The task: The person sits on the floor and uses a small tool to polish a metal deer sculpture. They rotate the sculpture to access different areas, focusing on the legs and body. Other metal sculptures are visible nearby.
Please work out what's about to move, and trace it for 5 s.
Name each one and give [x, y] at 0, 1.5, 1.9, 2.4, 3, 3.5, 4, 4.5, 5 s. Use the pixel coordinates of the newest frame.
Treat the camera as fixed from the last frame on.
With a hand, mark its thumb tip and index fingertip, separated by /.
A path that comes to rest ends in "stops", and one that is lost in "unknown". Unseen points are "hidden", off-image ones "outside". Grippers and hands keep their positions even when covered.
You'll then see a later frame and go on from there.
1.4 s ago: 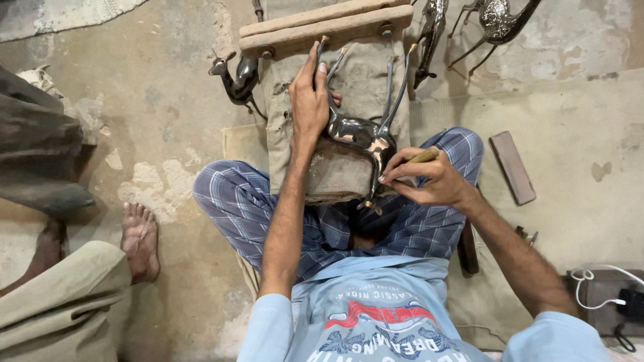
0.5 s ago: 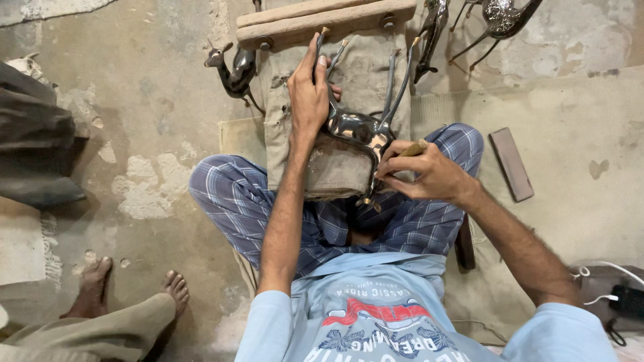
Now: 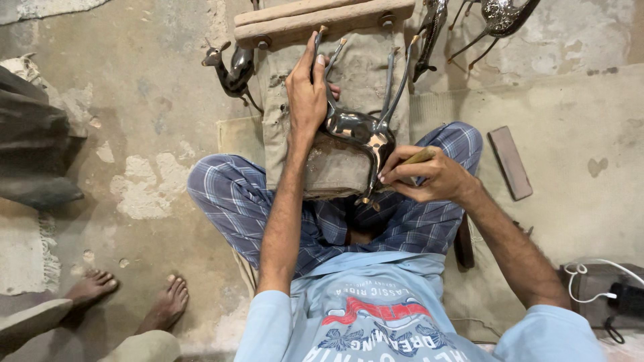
small wooden-handled hand tool: [411, 162] [373, 179] [363, 174] [435, 116] [422, 57] [423, 57] [421, 57] [418, 72] [422, 70]
left hand: [321, 57]/[315, 30] [361, 39]/[349, 20] [308, 178]/[338, 140] [340, 182]/[331, 170] [361, 184]/[344, 176] [363, 182]/[349, 177] [364, 182]/[349, 171] stops
right hand: [391, 189]/[386, 183] [343, 209]/[342, 192] [327, 197]/[325, 181] [405, 126]/[416, 78] [386, 61]/[386, 52] [384, 62]/[384, 54] [383, 59]/[382, 54] [381, 73]/[378, 66] [384, 71]/[383, 66]

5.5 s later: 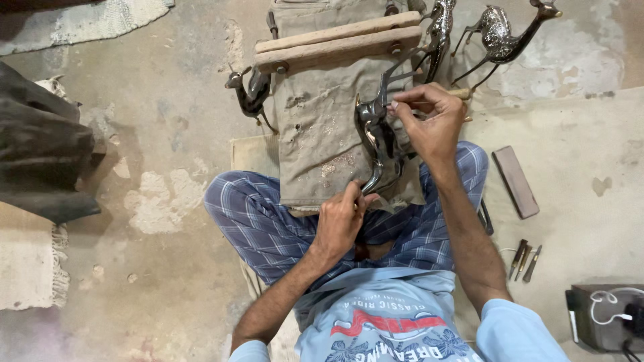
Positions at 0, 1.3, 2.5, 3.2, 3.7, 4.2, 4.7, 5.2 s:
small wooden-handled hand tool: [433, 99] [431, 110] [432, 97] [418, 93] [417, 90] [417, 88] [423, 98] [427, 109]
left hand: [374, 198]/[363, 185] [373, 197]/[360, 183] [363, 181]/[336, 170] stops
right hand: [398, 101]/[396, 95] [394, 114]/[396, 113] [399, 110]/[399, 99] [384, 104]/[384, 97] [385, 107]/[384, 101] [385, 108]/[385, 103] [392, 115]/[391, 110] [394, 120]/[394, 116]

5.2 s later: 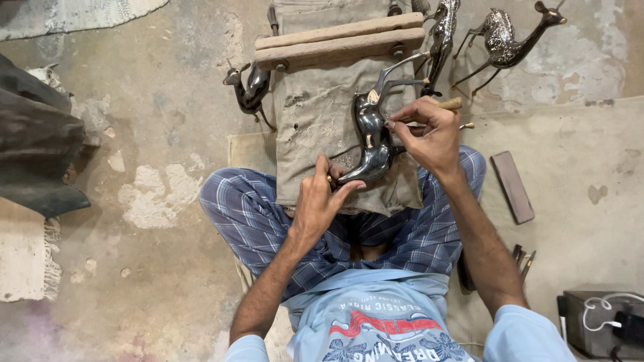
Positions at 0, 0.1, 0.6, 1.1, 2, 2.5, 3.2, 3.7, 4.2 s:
small wooden-handled hand tool: [428, 112] [428, 112] [430, 127] [424, 117] [421, 112] [422, 112] [445, 96] [429, 107] [426, 108]
left hand: [361, 183]/[334, 170] [362, 184]/[334, 171] [361, 183]/[334, 171] [357, 181]/[332, 170] [355, 180]/[328, 167] [353, 180]/[327, 167] [362, 185]/[340, 172] [374, 190]/[348, 179] [373, 190]/[347, 179]
right hand: [394, 122]/[394, 118] [392, 121]/[393, 117] [396, 135]/[395, 132] [397, 138]/[394, 135] [404, 141]/[398, 140] [408, 142]/[402, 143] [409, 109]/[409, 108] [395, 110]/[396, 104] [391, 107]/[393, 102]

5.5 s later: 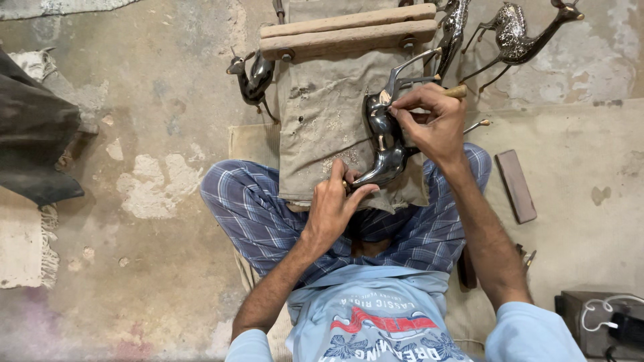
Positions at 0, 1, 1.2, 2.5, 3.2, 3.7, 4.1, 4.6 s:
small wooden-handled hand tool: [432, 99] [429, 88] [429, 90] [439, 112] [441, 128] [442, 134] [442, 130] [429, 111]
right hand: [395, 107]/[395, 103] [398, 107]/[398, 101] [398, 112]/[397, 107] [404, 123]/[402, 118] [405, 134]/[406, 129] [406, 139]/[405, 134] stops

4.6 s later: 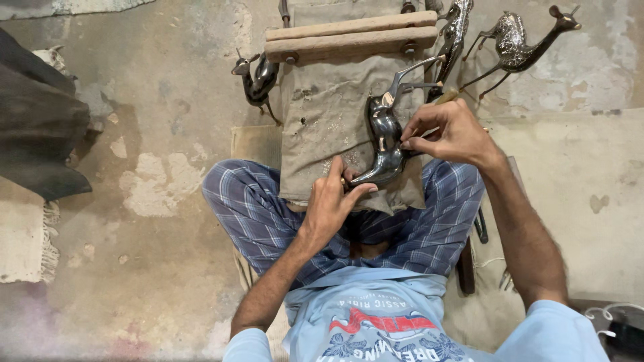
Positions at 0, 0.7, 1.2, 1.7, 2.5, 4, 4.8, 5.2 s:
dark polished metal deer sculpture: [386, 134] [386, 133] [385, 134] [388, 133] [386, 122] [388, 111] stops
small wooden-handled hand tool: [431, 114] [431, 112] [432, 112] [454, 98] [432, 92] [441, 146] stops
left hand: [373, 185]/[349, 174] [373, 186]/[350, 173] [373, 187]/[347, 176] [374, 191]/[351, 180] [369, 270]/[414, 247] [402, 109]/[378, 79] stops
right hand: [411, 141]/[406, 138] [409, 144]/[407, 139] [411, 148]/[408, 145] [435, 132]/[422, 118] [374, 146]/[386, 101] [412, 137]/[416, 130] stops

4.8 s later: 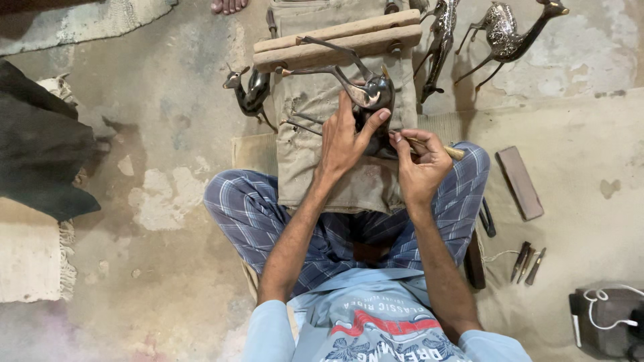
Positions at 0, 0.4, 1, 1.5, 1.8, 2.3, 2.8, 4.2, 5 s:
left hand: [386, 112]/[362, 83] [386, 111]/[362, 83] [384, 112]/[361, 85] [386, 111]/[361, 88] [385, 111]/[360, 89] [385, 112]/[360, 86] [385, 111]/[361, 82] [384, 110]/[360, 90] [393, 98]/[372, 80]

